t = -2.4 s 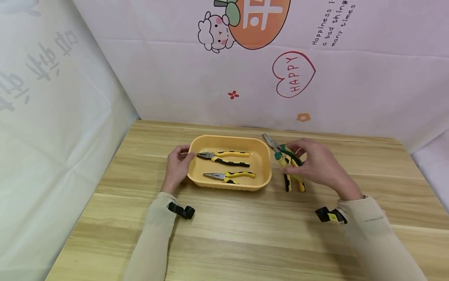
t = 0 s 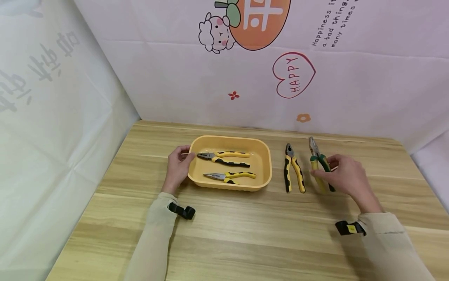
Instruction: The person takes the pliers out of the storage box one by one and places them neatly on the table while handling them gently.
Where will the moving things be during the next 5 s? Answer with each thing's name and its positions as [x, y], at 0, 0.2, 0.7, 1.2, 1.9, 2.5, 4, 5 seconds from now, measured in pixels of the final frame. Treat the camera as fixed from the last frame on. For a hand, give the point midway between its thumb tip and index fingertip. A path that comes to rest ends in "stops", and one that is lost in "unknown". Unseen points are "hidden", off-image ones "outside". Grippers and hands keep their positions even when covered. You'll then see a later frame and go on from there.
right hand: [323, 168] [323, 170] [324, 172] [322, 176] [324, 176] [320, 177] stops

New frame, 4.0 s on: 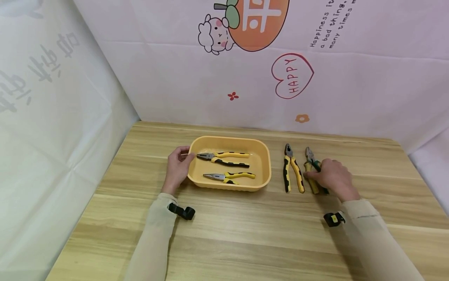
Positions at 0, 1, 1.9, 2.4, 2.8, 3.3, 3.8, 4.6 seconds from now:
right hand: [317, 177] [317, 177] [318, 168] [316, 164] [313, 162] [305, 160] [298, 158] [280, 155]

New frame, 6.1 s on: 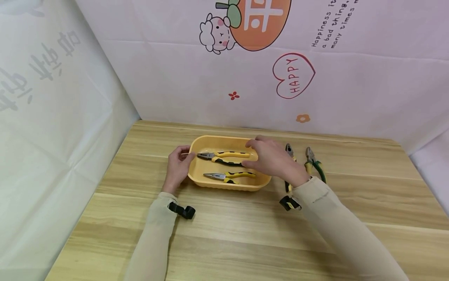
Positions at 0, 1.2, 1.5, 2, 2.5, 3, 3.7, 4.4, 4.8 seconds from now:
right hand: [248, 156] [237, 157] [234, 156] [233, 157] [229, 157] [229, 155] [228, 156] stops

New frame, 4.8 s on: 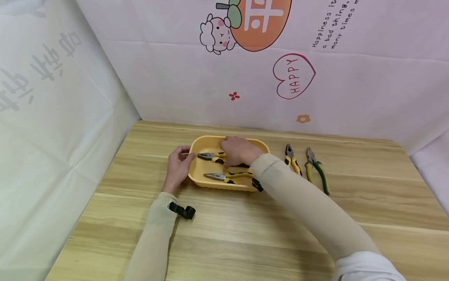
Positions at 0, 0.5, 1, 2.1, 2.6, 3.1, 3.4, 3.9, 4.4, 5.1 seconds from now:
yellow and black combination pliers: [221, 158] [221, 158] [221, 158] [221, 158] [221, 159] [222, 159] [222, 158] [221, 157] [225, 153] [233, 148]
right hand: [227, 159] [227, 161] [228, 162] [231, 165] [231, 163] [231, 163] [231, 162] [229, 160] [234, 157] [241, 152]

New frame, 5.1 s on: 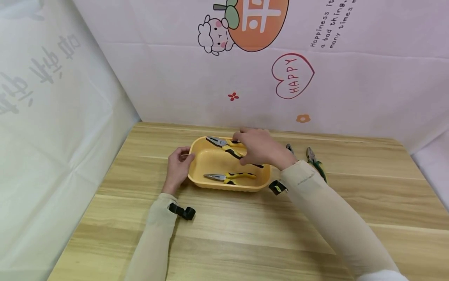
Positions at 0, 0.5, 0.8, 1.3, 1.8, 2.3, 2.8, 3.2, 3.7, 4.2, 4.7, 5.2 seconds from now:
yellow and black combination pliers: [232, 148] [242, 149] [249, 148] [261, 148] [271, 148] [280, 149] [293, 150] [301, 150] [310, 152] [319, 153] [329, 152] [335, 154]
right hand: [240, 153] [250, 154] [257, 154] [269, 154] [278, 154] [287, 155] [299, 157] [307, 157] [316, 160] [325, 159] [332, 159] [340, 162]

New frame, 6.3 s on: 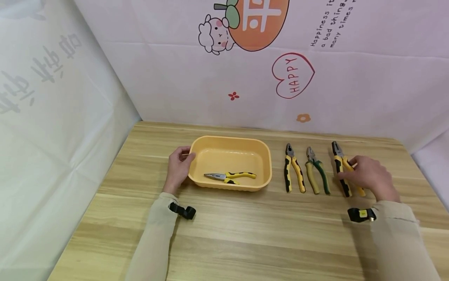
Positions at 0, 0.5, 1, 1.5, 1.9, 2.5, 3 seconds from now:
right hand: [349, 169] [347, 171] [347, 172] [347, 172] [346, 172] [346, 173] [340, 162]

